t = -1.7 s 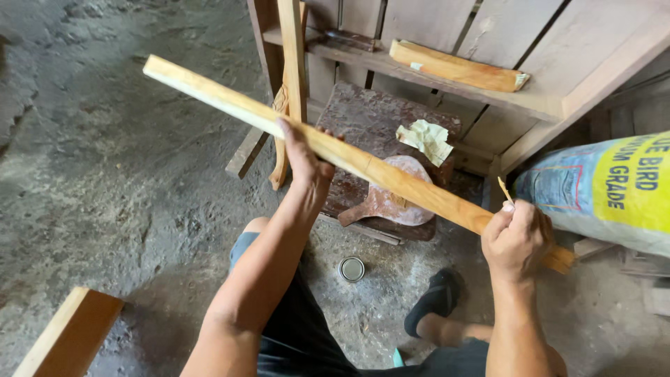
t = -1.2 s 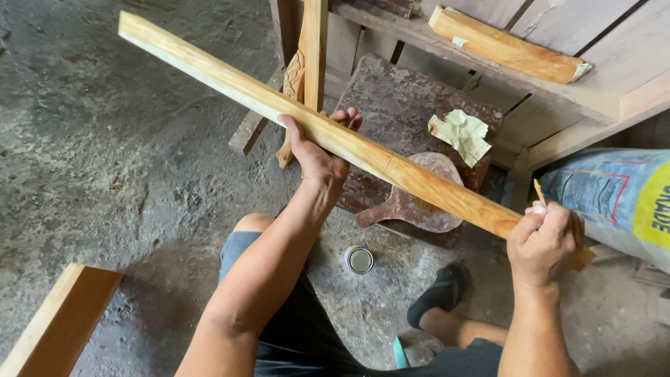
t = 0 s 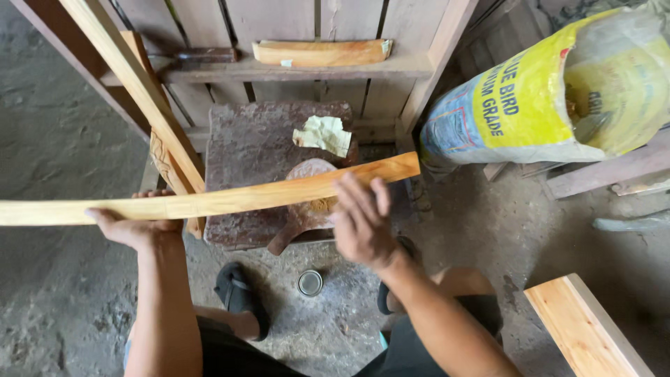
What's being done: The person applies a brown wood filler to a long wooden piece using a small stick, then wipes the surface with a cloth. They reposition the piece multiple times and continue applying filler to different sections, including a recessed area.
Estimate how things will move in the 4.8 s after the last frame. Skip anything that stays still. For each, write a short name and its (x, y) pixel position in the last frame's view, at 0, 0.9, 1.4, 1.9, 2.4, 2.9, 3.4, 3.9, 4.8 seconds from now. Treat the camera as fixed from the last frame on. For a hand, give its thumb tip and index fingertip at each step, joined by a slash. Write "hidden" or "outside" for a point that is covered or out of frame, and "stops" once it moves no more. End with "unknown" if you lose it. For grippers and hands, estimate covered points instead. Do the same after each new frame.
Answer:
long curved wooden piece: (188, 206) (239, 203) (270, 185) (305, 181) (279, 179) (275, 192) (245, 191) stops
paddle with brown filler: (311, 201) (311, 201) (311, 201) (308, 201) (275, 228) (212, 270) (244, 133) (255, 129) (264, 137)
small applicator stick: hidden (326, 187) (373, 152) (376, 153) (379, 158) (370, 178) (347, 185) hidden hidden
left hand: (83, 213)/(132, 197) (124, 207)/(167, 186) (217, 181)/(230, 183) (280, 242)/(268, 224) (218, 232)/(221, 225) (159, 284)/(158, 268) (226, 165)/(217, 169) (237, 170)/(217, 155) (240, 169)/(217, 155)
right hand: (338, 207)/(340, 205) (334, 194)/(335, 187) (378, 164)/(388, 171) (378, 160)/(390, 164) (381, 162)/(390, 166) (373, 179)/(381, 183) (355, 193)/(355, 189) (315, 213)/(307, 204) (314, 218)/(306, 207)

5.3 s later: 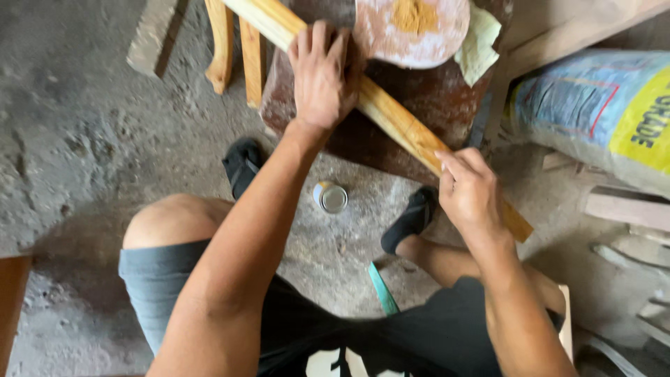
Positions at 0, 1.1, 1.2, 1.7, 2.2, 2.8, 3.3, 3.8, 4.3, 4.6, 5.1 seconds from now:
paddle with brown filler: (409, 21) (404, 8) (405, 12) (405, 17) (405, 28) (404, 36) stops
small applicator stick: hidden (441, 125) (442, 128) (449, 145) (450, 149) (453, 144) (449, 139) (449, 145) (445, 141) (443, 138) (439, 134)
right hand: (450, 165)/(439, 150) (452, 137)/(447, 122) (449, 157)/(445, 141) (450, 148)/(434, 138) (454, 156)/(435, 153) (450, 149)/(438, 142) (451, 143)/(430, 142) (458, 149)/(434, 150) (458, 136)/(433, 142) (451, 152)/(432, 145) (448, 139)/(430, 133)

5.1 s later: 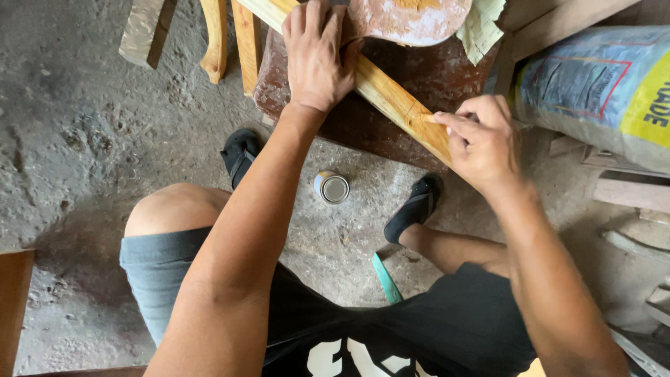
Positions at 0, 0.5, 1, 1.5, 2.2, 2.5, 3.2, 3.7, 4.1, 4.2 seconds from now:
long curved wooden piece: (364, 75) (363, 74) (366, 73) (365, 73) (366, 74) (364, 74) (356, 73) (323, 83) (337, 73) (337, 73)
paddle with brown filler: (407, 15) (405, 20) (406, 23) (406, 23) (406, 24) (403, 23) (397, 7) outside (350, 11) (353, 14)
small applicator stick: (445, 119) (444, 130) (454, 120) (455, 141) (451, 110) (444, 115) (457, 128) (465, 135) (490, 107) (481, 113)
left hand: (359, 42)/(343, 3) (358, 42)/(341, 0) (360, 39)/(340, 4) (360, 37)/(340, 2) (360, 37)/(340, 7) (359, 38)/(339, 6) (344, 29)/(330, 2) (296, 44)/(283, 32) (323, 63)/(300, 55) (326, 64)/(305, 56)
right hand: (455, 125)/(436, 119) (464, 132)/(433, 137) (455, 125)/(437, 129) (452, 144)/(438, 136) (442, 112)/(429, 115) (449, 119)/(427, 118) (433, 167)/(451, 130) (442, 151)/(451, 126) (482, 124)/(495, 110) (490, 124)/(488, 114)

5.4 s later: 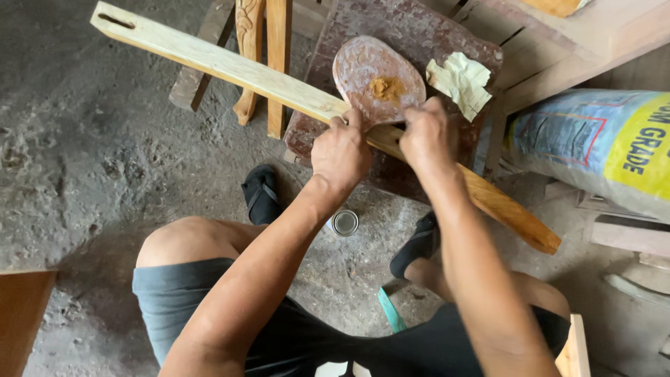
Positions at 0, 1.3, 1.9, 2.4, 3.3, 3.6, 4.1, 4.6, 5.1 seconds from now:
long curved wooden piece: (330, 108) (336, 116) (344, 119) (342, 120) stops
paddle with brown filler: (377, 86) (381, 100) stops
small applicator stick: (398, 125) (506, 187) (483, 183) (468, 175) (473, 173) (484, 176) (488, 172) (479, 166) (484, 171)
left hand: (357, 143)/(348, 122) (392, 179)/(394, 147) (388, 178)/(395, 151) stops
right hand: (418, 127)/(411, 115) (498, 185)/(500, 177) (451, 175)/(452, 169) (441, 170)/(436, 168) (454, 165)/(447, 167) (460, 171)/(452, 174) (460, 167)/(455, 165) (452, 167)/(449, 165) (459, 164)/(455, 167)

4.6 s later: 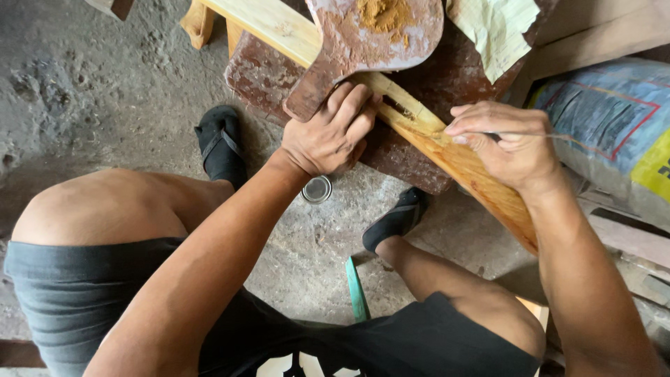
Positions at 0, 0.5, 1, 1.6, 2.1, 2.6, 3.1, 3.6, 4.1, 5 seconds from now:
small applicator stick: (496, 135) (501, 142) (510, 142) (506, 141) (496, 127) (515, 157) (505, 159) (489, 164) (499, 162) (457, 158)
right hand: (457, 132)/(453, 129) (467, 129)/(461, 133) (473, 133)/(467, 129) (469, 131)/(464, 130) (463, 118)/(457, 121) (477, 146)/(475, 139) (469, 134)/(475, 126) (463, 134)/(469, 133) (471, 133)/(476, 134) (444, 132)/(447, 137)

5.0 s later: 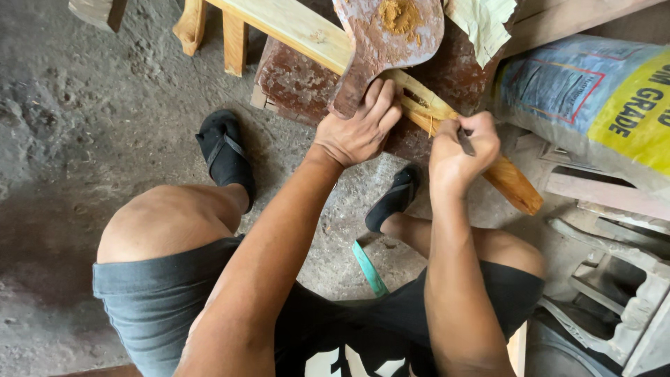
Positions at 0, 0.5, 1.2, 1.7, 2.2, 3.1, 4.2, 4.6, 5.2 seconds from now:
long curved wooden piece: (335, 50) (339, 53) (336, 51) (336, 53) (331, 52) (330, 48) (321, 53) (325, 51) (328, 40)
small applicator stick: (465, 141) (500, 149) (474, 127) (491, 150) (483, 117) (456, 107) (461, 112) (496, 118) (474, 103)
left hand: (386, 126)/(393, 100) (387, 126)/(392, 101) (387, 124)/(391, 98) (385, 125)/(390, 99) (384, 124)/(392, 94) (382, 120)/(391, 94) (378, 118)/(384, 92) (373, 123)/(377, 101) (378, 126)/(392, 88)
right hand: (451, 121)/(455, 125) (475, 126)/(476, 127) (458, 118)/(459, 116) (482, 145)/(478, 130) (486, 126)/(492, 106) (491, 110)/(483, 106) (492, 110)/(471, 101) (515, 117)/(496, 105) (488, 107)/(472, 101)

